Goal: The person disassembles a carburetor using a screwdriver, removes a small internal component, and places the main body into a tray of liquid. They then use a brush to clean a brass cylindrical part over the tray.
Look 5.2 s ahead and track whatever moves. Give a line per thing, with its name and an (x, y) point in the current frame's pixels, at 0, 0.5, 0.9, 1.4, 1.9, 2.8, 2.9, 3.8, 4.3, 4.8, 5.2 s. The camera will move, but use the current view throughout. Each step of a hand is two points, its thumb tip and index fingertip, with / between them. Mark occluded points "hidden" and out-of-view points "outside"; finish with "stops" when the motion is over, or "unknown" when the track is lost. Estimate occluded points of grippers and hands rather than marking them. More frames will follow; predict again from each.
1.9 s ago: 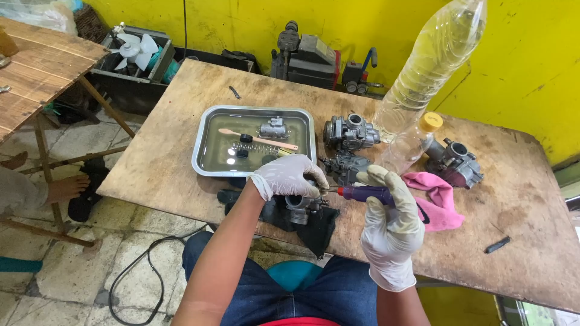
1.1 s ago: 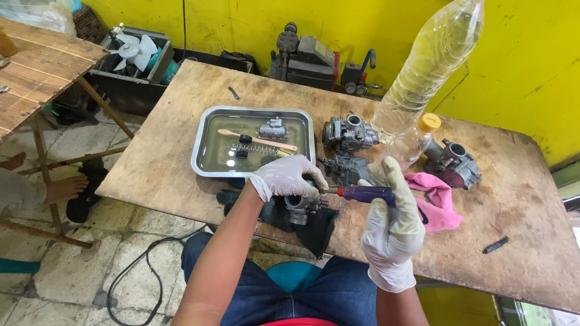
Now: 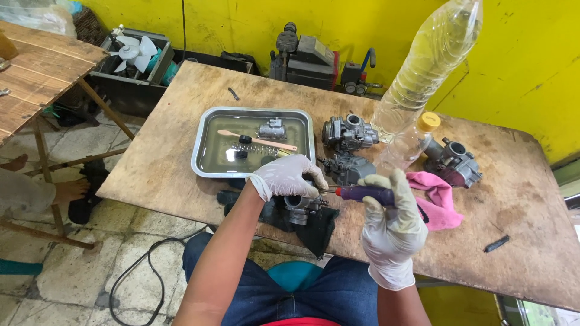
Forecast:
purple-handled screwdriver: (362, 194) (359, 196) (361, 195) (360, 195) (359, 193) (362, 194) (360, 194) (359, 192) (374, 203) (333, 190) (332, 200)
metal screwdriver shaft with red collar: (337, 191) (337, 192) (338, 191) (336, 192) (336, 191) (337, 192) (336, 191) (336, 191) (355, 207) hidden hidden
left hand: (315, 195)/(325, 193) (314, 195)/(324, 193) (314, 195)/(325, 193) (320, 197)/(327, 191) (320, 196)/(328, 191) (319, 197)/(326, 192) (320, 197)/(327, 191) (320, 196)/(329, 191) (321, 190)/(331, 180) (331, 174)/(331, 168) (328, 174)/(328, 164)
right hand: (372, 198)/(397, 173) (376, 199)/(386, 172) (375, 198)/(392, 175) (367, 196)/(392, 175) (371, 196)/(385, 170) (366, 194)/(399, 172) (370, 196)/(386, 174) (371, 195)/(379, 168) (381, 200)/(411, 179) (331, 190)/(333, 174) (320, 192)/(322, 187)

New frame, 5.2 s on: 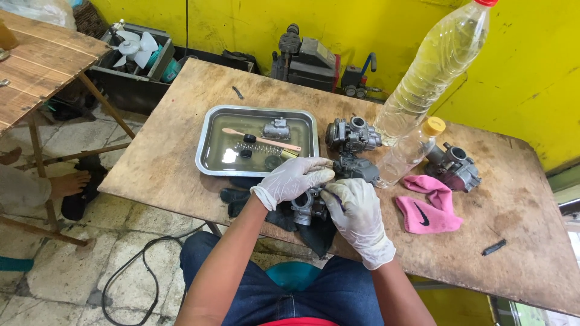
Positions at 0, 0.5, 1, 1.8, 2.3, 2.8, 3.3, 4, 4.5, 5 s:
purple-handled screwdriver: (339, 200) (336, 199) (337, 204) (333, 200) (333, 200) (333, 200) (343, 197) (324, 224) (341, 228) (347, 228)
metal screwdriver shaft with red collar: hidden hidden hidden hidden (357, 221) (357, 221) (368, 226) (384, 233) (403, 245) hidden
left hand: (332, 174)/(332, 165) (333, 175)/(333, 165) (332, 174)/(333, 166) (330, 174)/(332, 167) (323, 169)/(329, 175) (323, 164)/(324, 179) (322, 165)/(329, 172) stops
right hand: (323, 193)/(326, 188) (323, 192)/(325, 192) (321, 195)/(326, 191) (332, 191)/(332, 188) (322, 144)/(322, 143) (343, 183)/(347, 188) (353, 209)/(351, 193) (322, 224)/(323, 217) (343, 232)/(341, 218) (341, 226)/(345, 214)

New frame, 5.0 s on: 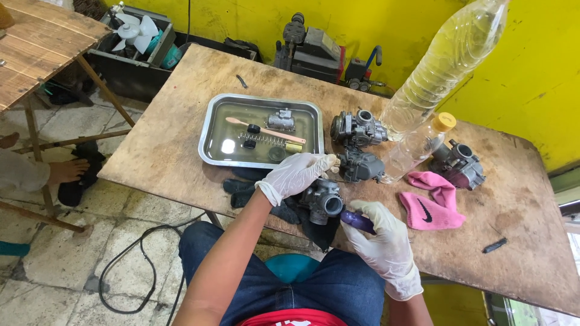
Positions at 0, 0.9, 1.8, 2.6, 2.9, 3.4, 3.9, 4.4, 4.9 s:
purple-handled screwdriver: (359, 222) (384, 192) (370, 216) (339, 237) (325, 238) (317, 240) (312, 248) (338, 237) (347, 234)
metal screwdriver shaft with red collar: hidden hidden hidden (397, 229) (390, 231) (382, 232) (375, 233) hidden hidden
silver carburetor body: (322, 200) (343, 200) (335, 199) (319, 199) (309, 198) (308, 197) (308, 202) (314, 201) (322, 201)
left hand: (334, 158)/(337, 161) (334, 152)/(329, 177) (331, 154)/(319, 181) (334, 155)/(305, 174) (333, 153)/(310, 178) (332, 155)/(341, 167) (328, 157)/(341, 169) (320, 155)/(343, 169) (308, 153)/(344, 155)
right hand: (346, 220)/(351, 208) (365, 193)/(365, 188) (352, 216)/(361, 192) (336, 225)/(330, 214) (342, 225)/(316, 214) (307, 234)/(307, 216) (323, 229)/(300, 223) (336, 226)/(327, 215) (340, 227)/(339, 217)

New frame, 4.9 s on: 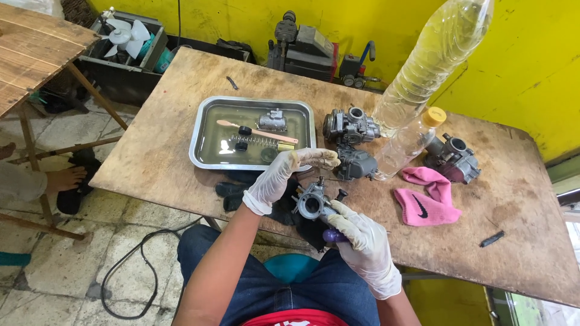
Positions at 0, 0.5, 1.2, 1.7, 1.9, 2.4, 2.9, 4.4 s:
purple-handled screwdriver: (335, 235) (341, 242) (342, 240) (324, 256) (329, 250) (331, 244) (337, 246) (345, 194)
metal screwdriver shaft with red collar: hidden hidden hidden (375, 228) (378, 227) (386, 235) hidden (361, 209)
silver carburetor body: (314, 202) (318, 203) (317, 205) (305, 213) (308, 212) (315, 212) stops
left hand: (295, 155)/(334, 155) (331, 211)/(346, 174) (305, 175)/(335, 168) (304, 171)/(344, 170) (293, 161)/(347, 169) (297, 165)/(344, 169) (322, 243)/(342, 190) (321, 236)/(337, 174)
right hand: (334, 227)/(332, 217) (331, 234)/(333, 218) (329, 232)/(338, 209) (320, 233)/(321, 221) (324, 226)/(326, 219) (329, 231)/(332, 220) (326, 240)/(331, 222) (360, 216)/(360, 189)

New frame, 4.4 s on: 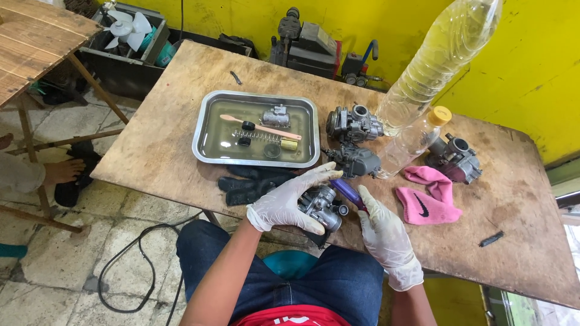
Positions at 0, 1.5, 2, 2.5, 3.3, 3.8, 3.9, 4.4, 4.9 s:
purple-handled screwdriver: (348, 192) (348, 188) (349, 189) (349, 188) (349, 188) (366, 198) (365, 205) (369, 203) (393, 205)
metal screwdriver shaft with red collar: (363, 207) (438, 214) (391, 203) (415, 209) (372, 195) (391, 202) (395, 206) (371, 197) (361, 186)
right hand: (363, 214)/(363, 188) (422, 206)/(427, 193) (396, 201)/(395, 191) (427, 205)/(419, 196) (379, 193)/(379, 177) (394, 194)/(383, 187) (392, 198)/(380, 192) (355, 206)/(365, 186) (385, 213)/(398, 199)

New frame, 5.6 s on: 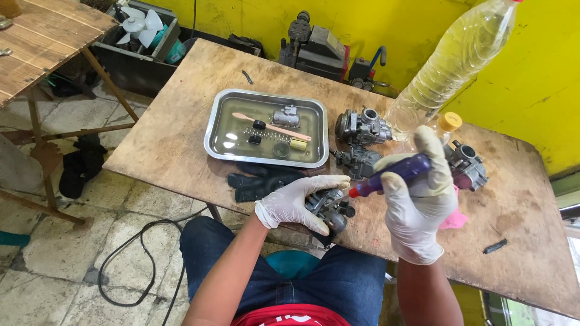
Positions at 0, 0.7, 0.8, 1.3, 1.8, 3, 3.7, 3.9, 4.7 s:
purple-handled screwdriver: (391, 175) (345, 173) (332, 179) (334, 184) (339, 179) (343, 190) (339, 187) (347, 202) (354, 194)
silver carburetor body: (328, 209) (318, 206) (313, 207) (318, 208) (327, 209) stops
left hand: (327, 235)/(348, 181) (331, 237)/(345, 196) (326, 232)/(334, 204) (330, 234)/(337, 202) (330, 235)/(341, 200) (333, 234)/(342, 199) (333, 235)/(339, 202) (331, 235)/(339, 201) (333, 235)/(345, 195)
right hand: (388, 174)/(422, 133) (325, 168)/(333, 141) (313, 177)/(323, 151) (340, 173)/(329, 164) (322, 179)/(325, 155) (344, 170)/(332, 183) (351, 165)/(322, 180) (346, 175)/(327, 205) (356, 184)/(344, 175)

